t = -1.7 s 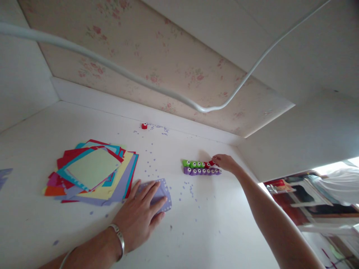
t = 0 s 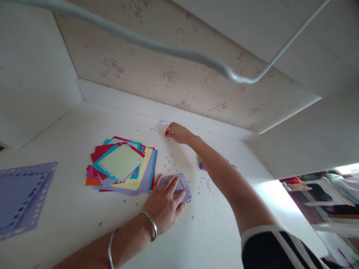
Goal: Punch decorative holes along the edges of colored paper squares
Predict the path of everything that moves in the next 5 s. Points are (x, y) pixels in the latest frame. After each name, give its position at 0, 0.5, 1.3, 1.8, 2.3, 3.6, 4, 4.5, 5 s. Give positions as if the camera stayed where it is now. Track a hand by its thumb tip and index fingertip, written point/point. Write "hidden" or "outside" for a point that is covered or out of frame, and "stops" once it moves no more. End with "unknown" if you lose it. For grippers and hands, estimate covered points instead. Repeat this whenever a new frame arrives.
red craft punch: (168, 134) (204, 182) (200, 183) (199, 183) stops
small lavender paper square: (177, 188) (180, 183) (180, 172) (180, 169) (180, 170) (179, 175) (178, 179) (179, 172) (179, 174)
left hand: (185, 204)/(186, 193) (180, 197)/(185, 197) (180, 189)/(184, 185) (181, 188)/(184, 183) (180, 189)/(184, 186) (173, 181)/(173, 157) (181, 177)/(177, 175) (184, 178)/(178, 178) (183, 179)/(179, 179)
right hand: (168, 134)/(166, 134) (208, 183)/(205, 179) (200, 190)/(198, 179) (199, 189)/(197, 179) (198, 189)/(196, 179) stops

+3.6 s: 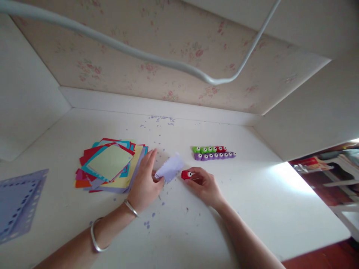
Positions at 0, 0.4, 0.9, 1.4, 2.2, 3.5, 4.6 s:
left hand: (162, 175)/(157, 151) (168, 170)/(166, 169) (170, 170)/(167, 171) (169, 172)/(168, 172) (169, 171)/(167, 175) (171, 178)/(169, 176) (171, 179)/(169, 174)
right hand: (186, 180)/(187, 172) (187, 179)/(187, 172) (187, 177)/(188, 169) (187, 178)/(187, 170) (186, 178)/(186, 171) (187, 174)/(185, 169) (180, 175)/(184, 174)

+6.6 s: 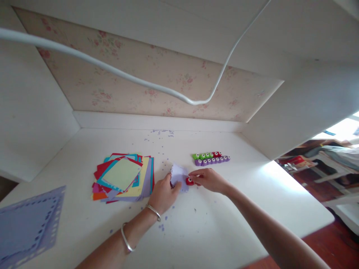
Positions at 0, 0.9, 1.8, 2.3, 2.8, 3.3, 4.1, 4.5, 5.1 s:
red craft punch: (190, 181) (189, 181) (189, 178) (188, 179) (189, 179) (189, 180) (196, 178) (189, 175) (182, 175)
small lavender paper square: (179, 177) (178, 180) (178, 178) (178, 178) (178, 179) (177, 179) (177, 180) (170, 177) (170, 176)
left hand: (180, 181)/(176, 183) (191, 206)/(189, 191) (188, 200)/(189, 187) (187, 201)/(189, 188) (188, 203)/(188, 188) (188, 205)/(189, 189) (188, 204)/(187, 188) (179, 189)/(182, 184) (177, 182)/(180, 177)
right hand: (192, 177)/(189, 180) (192, 180)/(191, 181) (192, 179)/(193, 181) (192, 178)/(192, 181) (191, 179)/(193, 181) (190, 184)/(186, 182) (197, 182)/(194, 178) (193, 175)/(184, 168) (185, 178)/(178, 171)

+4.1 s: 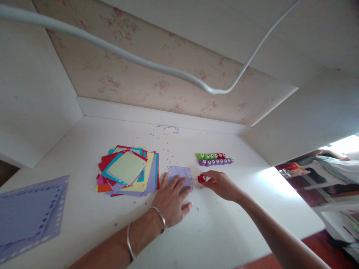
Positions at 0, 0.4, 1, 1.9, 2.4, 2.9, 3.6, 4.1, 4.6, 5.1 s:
red craft punch: (202, 179) (197, 176) (190, 176) (189, 177) (191, 175) (222, 162) (231, 154) stops
small lavender paper square: (181, 178) (174, 174) stops
left hand: (193, 204)/(193, 188) (185, 189)/(188, 184) (184, 181)/(187, 176) (181, 178)/(183, 178) (178, 176)/(181, 174) (179, 176)/(182, 173) (177, 174)/(179, 171) (179, 175)/(180, 173) (179, 173)/(180, 169) (173, 140)/(174, 138)
right hand: (203, 182)/(199, 178) (201, 177)/(192, 168) (192, 178)/(185, 170) (192, 179)/(185, 172) (194, 175)/(186, 171) (223, 167)/(219, 158) (233, 154)/(226, 154) (227, 156)/(222, 151) (197, 189)/(191, 189) (199, 188)/(194, 188)

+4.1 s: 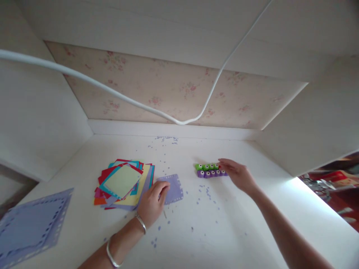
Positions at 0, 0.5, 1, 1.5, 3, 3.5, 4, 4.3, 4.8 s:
small lavender paper square: (171, 188) (171, 188) (171, 188) (167, 187) (13, 223) (30, 222) stops
light green paper square: (122, 181) (122, 181) (122, 181) (122, 181) (122, 181) (122, 181) (127, 178) (124, 176) (132, 179)
left hand: (166, 188)/(169, 186) (167, 186)/(169, 181) (165, 151)/(167, 149) (164, 185)/(161, 180) (25, 216)/(20, 216) (92, 198)/(93, 188) (127, 193)/(127, 182) (121, 190)/(126, 179) (123, 184)/(123, 183)
right hand: (222, 166)/(217, 161) (187, 204)/(181, 204) (190, 203)/(184, 203) (189, 201)/(184, 201) (187, 204)/(182, 205) stops

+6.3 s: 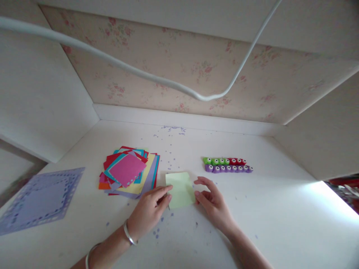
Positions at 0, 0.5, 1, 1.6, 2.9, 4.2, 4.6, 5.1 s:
pink paper square: (127, 170) (127, 170) (127, 170) (127, 170) (112, 157) (126, 170) stops
left hand: (171, 196)/(175, 187) (170, 199)/(175, 183) (170, 198)/(178, 191) (167, 200)/(178, 193) (111, 165)/(111, 157) (165, 217)/(174, 210) (165, 215)/(173, 212) (164, 212)/(170, 210)
right hand: (198, 192)/(198, 180) (195, 196)/(193, 193) (191, 201)/(191, 195) (194, 197)/(192, 191) (191, 196)/(189, 192) (190, 196)/(184, 194) (190, 196)/(184, 193) (215, 173)/(210, 163)

